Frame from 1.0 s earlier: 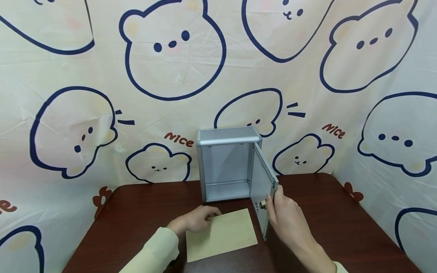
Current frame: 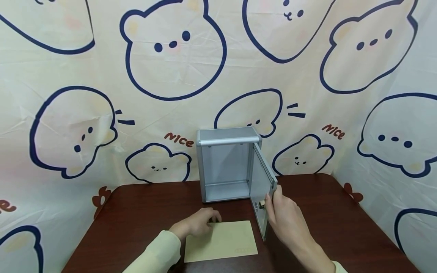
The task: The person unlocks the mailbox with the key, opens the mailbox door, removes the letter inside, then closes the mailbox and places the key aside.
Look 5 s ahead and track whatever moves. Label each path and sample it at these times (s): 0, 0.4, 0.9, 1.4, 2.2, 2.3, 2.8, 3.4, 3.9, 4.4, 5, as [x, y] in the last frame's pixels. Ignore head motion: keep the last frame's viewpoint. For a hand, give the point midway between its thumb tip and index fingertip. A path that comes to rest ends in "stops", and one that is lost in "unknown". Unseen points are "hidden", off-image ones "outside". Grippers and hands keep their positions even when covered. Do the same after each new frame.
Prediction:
left hand: [212, 226] [212, 226] [212, 226] [213, 212] [196, 158] [193, 150] [194, 130] stops

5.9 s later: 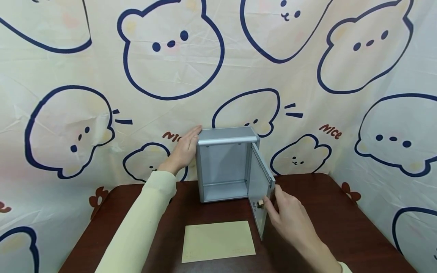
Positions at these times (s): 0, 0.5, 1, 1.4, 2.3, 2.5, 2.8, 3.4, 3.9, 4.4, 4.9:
silver mailbox door with printed panel: [261, 190] [261, 190] [261, 190] [261, 191] [256, 191] [255, 192] [253, 193] [251, 194] [248, 194] [244, 193] [241, 191]
small black-headed key: hidden hidden [273, 203] [274, 203] [265, 206] [263, 207] [260, 208] [256, 210] [250, 210] [246, 209] [241, 208]
right hand: [262, 200] [266, 199] [268, 201] [264, 203] [258, 208] [256, 208] [253, 209] [250, 213] [246, 213] [240, 213] [235, 210]

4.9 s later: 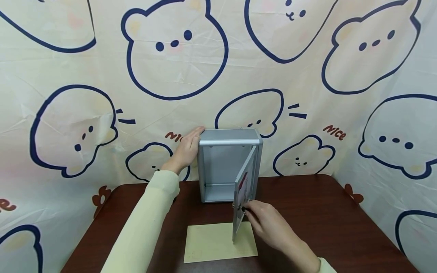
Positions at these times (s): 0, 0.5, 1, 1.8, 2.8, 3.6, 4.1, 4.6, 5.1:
silver mailbox door with printed panel: [244, 192] [240, 190] [238, 189] [235, 187] [232, 184] [231, 181] [230, 178] stops
small black-headed key: [244, 209] [236, 205] [233, 204] [227, 200] [222, 195] [219, 190] [216, 186] [215, 184] [214, 181]
right hand: [239, 211] [231, 208] [228, 207] [222, 204] [217, 201] [214, 199] [212, 194] [211, 191] [210, 189]

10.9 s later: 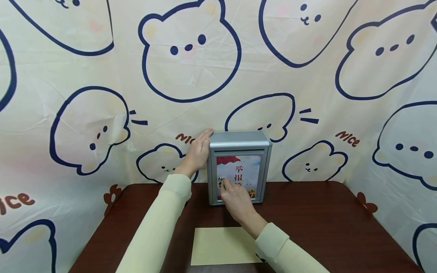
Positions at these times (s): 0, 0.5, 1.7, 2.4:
small black-headed key: [223, 184] [223, 186] [255, 196] hidden
right hand: [220, 186] [220, 189] [252, 202] unknown

